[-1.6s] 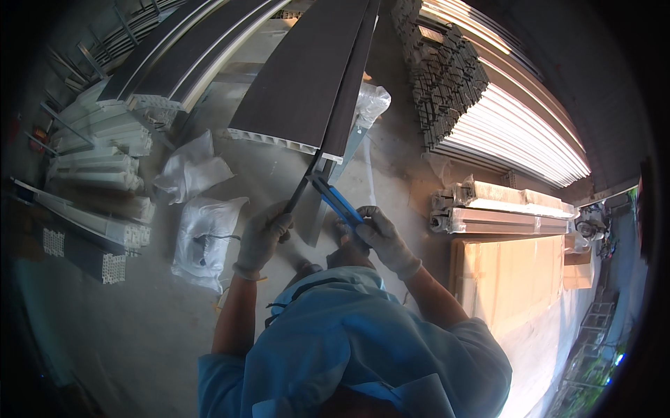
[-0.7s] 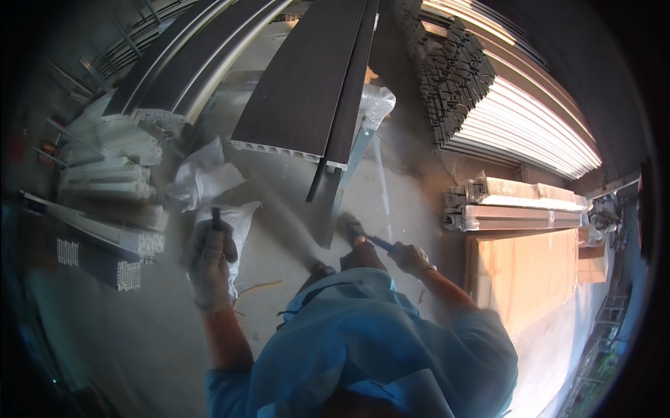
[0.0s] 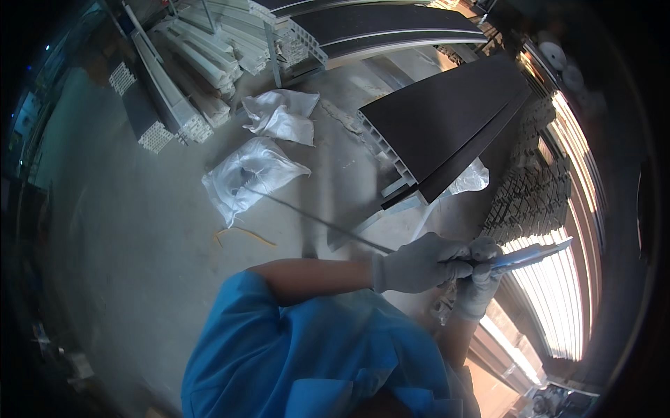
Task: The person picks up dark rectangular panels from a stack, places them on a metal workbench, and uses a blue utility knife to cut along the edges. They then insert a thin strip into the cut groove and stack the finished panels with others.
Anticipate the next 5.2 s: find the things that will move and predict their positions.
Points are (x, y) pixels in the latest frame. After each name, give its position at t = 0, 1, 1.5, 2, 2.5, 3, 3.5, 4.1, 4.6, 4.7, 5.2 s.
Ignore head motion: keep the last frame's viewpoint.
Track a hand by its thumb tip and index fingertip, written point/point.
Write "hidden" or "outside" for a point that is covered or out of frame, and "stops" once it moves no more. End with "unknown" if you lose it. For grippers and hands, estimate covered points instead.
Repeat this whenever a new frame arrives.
blue utility knife: (520, 257) hidden (561, 145) (531, 177) (507, 135) (502, 115) (503, 106) (572, 167) (577, 248) (572, 256) (562, 269)
dark brown rectangular panel: (450, 120) (450, 120) (450, 120) (450, 120) (444, 106) (462, 98) (474, 95) (559, 133) (565, 207) (560, 215) (559, 233)
long thin black strip: (340, 230) outside hidden hidden hidden hidden hidden hidden hidden hidden hidden
left hand: (467, 276)/(466, 267) outside/(345, 3) (408, 67)/(400, 64) (383, 63)/(377, 53) (301, 146)/(310, 149) unknown
right hand: (481, 272)/(478, 255) (606, 83)/(607, 90) (555, 143)/(548, 146) (522, 173)/(517, 175) (501, 128)/(492, 129) (498, 110)/(494, 115) (495, 99)/(495, 100) (569, 152)/(568, 157) (578, 235)/(579, 239) (572, 242)/(573, 245) (561, 257)/(560, 257)

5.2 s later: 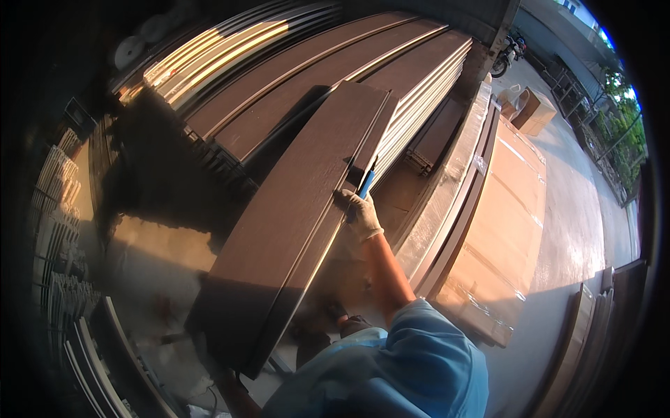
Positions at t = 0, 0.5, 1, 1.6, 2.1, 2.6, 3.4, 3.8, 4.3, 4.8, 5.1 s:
blue utility knife: (365, 185) (367, 147) (391, 139) (204, 261) (191, 356) (154, 396) (90, 416) hidden (48, 319) (54, 302) (46, 298)
dark brown rectangular panel: (298, 214) (305, 169) (274, 174) (270, 177) (270, 177) (270, 177) hidden hidden hidden hidden hidden
long thin black strip: hidden hidden hidden hidden hidden outside outside (86, 410) (77, 369) (97, 360) (88, 357)
left hand: (198, 332)/(200, 319) (195, 250)/(197, 246) (207, 228)/(196, 227) outside outside outside outside (124, 347)/(113, 352) (125, 336)/(111, 334) (146, 395)/(141, 402) (128, 350)/(113, 352)
right hand: (344, 192)/(343, 189) (354, 149)/(355, 155) (379, 139)/(383, 137) (219, 270)/(221, 267) (179, 359)/(172, 339) (152, 396)/(144, 397) unknown

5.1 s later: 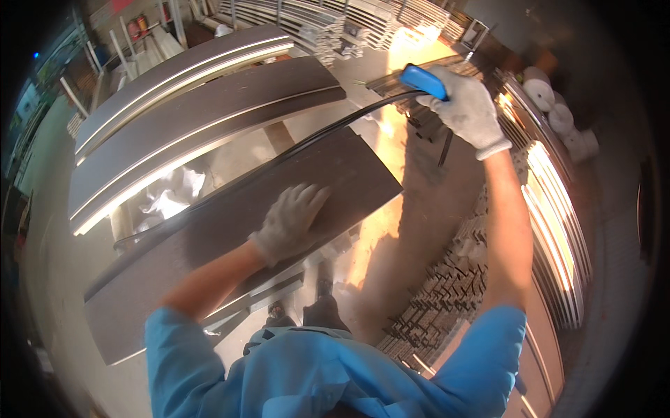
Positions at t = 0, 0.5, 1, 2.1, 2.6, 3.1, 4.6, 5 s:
blue utility knife: (424, 82) (416, 67) (402, 64) (366, 109) (362, 117) (362, 121) (366, 125) (371, 122)
long thin black strip: (314, 138) (247, 157) (231, 185) (294, 160) (297, 165) (306, 157) (288, 160) (294, 156)
left hand: (333, 227)/(324, 190) (217, 218)/(200, 218) (75, 283)/(64, 283) (232, 180)/(230, 182) (242, 181)/(240, 175) (290, 161)/(291, 156) (352, 155)/(341, 139) (354, 153)/(345, 141)
right hand: (420, 97)/(428, 83) (413, 79)/(410, 59) (394, 79)/(395, 62) (362, 126)/(365, 121) (351, 128)/(353, 129) (353, 134)/(356, 134) (362, 133)/(360, 132) (369, 126)/(367, 121)

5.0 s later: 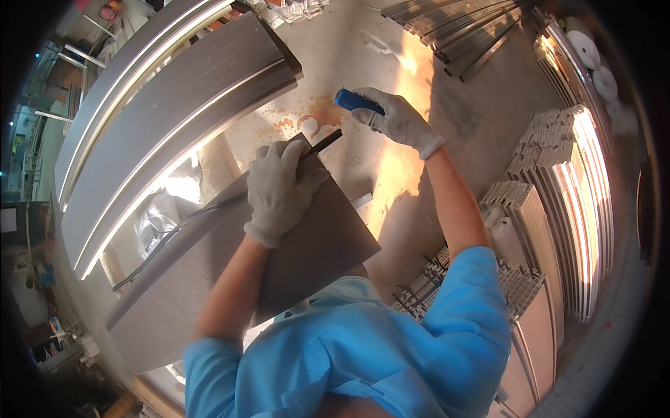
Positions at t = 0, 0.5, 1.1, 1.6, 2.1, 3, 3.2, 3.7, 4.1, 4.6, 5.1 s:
blue utility knife: (358, 102) (315, 108) (300, 128) (301, 133) (312, 132) (318, 137) (279, 162) (258, 172) (263, 172) (194, 224) (204, 213)
long thin black strip: (228, 202) (246, 192) (213, 228) (213, 226) (207, 233) (209, 234) (205, 238) (206, 239) (192, 248) (170, 263) (140, 295)
left hand: (321, 172)/(306, 153) (224, 206)/(219, 187) (159, 274)/(157, 272) (154, 270)/(157, 270) (153, 275)/(150, 271) (160, 275)/(155, 272) (163, 273)/(162, 272) (161, 271)/(160, 272) (163, 269)/(160, 269) (156, 278)/(154, 275) (107, 332)/(108, 328)
right hand: (352, 113)/(353, 97) (315, 128)/(307, 105) (300, 138)/(292, 122) (304, 142)/(291, 129) (315, 141)/(302, 128) (320, 145)/(310, 133) (281, 173)/(273, 162) (264, 183)/(256, 176) (267, 182)/(256, 173) (198, 234)/(191, 223) (209, 226)/(203, 209)

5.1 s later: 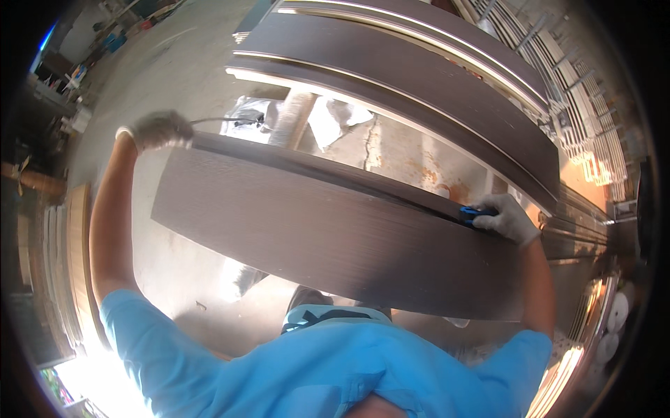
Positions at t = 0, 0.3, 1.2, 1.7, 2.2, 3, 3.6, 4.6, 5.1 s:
blue utility knife: (476, 213) (482, 216) (488, 218) (490, 220) (489, 224) (479, 221) (418, 192) (269, 141) (224, 131)
long thin black strip: (340, 183) (315, 175) (336, 156) (353, 162) (333, 147) (347, 188) (321, 177) (231, 146) (208, 142)
left hand: (185, 142)/(189, 140) (181, 140)/(184, 141) (160, 134)/(159, 135) (254, 128)/(271, 124) (230, 109)/(232, 110) (162, 153)/(169, 148) (171, 145)/(181, 145) (184, 140)/(192, 142) (188, 143)/(195, 144)
right hand: (476, 225)/(472, 208) (480, 228)/(477, 212) (487, 230)/(484, 217) (485, 233)/(485, 219) (486, 234)/(486, 220) (482, 232)/(480, 216) (416, 202)/(413, 185) (262, 150)/(265, 136) (217, 141)/(221, 130)

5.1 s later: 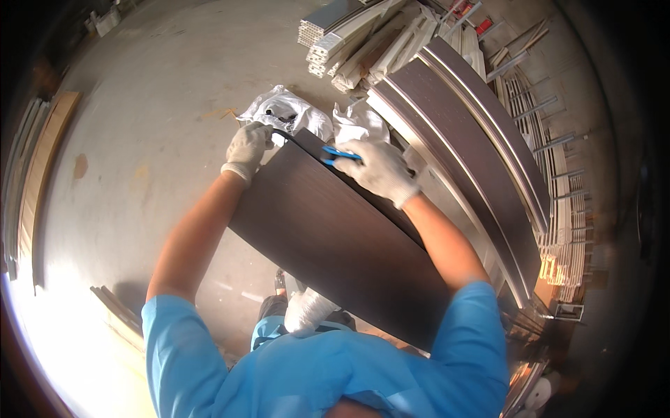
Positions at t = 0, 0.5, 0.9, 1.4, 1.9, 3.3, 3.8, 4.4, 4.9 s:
blue utility knife: (341, 156) (330, 146) (339, 158) (505, 271) (426, 318) (269, 189) (274, 222) (234, 245) hidden
long thin black strip: (309, 153) (300, 146) (309, 154) (457, 272) (457, 272) (275, 148) (243, 142) (194, 113) (344, 195)
left hand: (269, 132)/(271, 136) (269, 132)/(270, 137) (258, 128)/(266, 132) (344, 139)/(336, 117) (405, 309)/(421, 304) (245, 149)/(242, 162) (219, 140)/(220, 150) (173, 135)/(184, 141) (251, 150)/(257, 141)
right hand: (332, 164)/(334, 150) (314, 150)/(318, 135) (337, 168)/(338, 155) (492, 278)/(507, 256) (426, 335)/(438, 312) (252, 200)/(266, 200) (268, 231)/(277, 233) (212, 245)/(230, 233) outside/(556, 416)

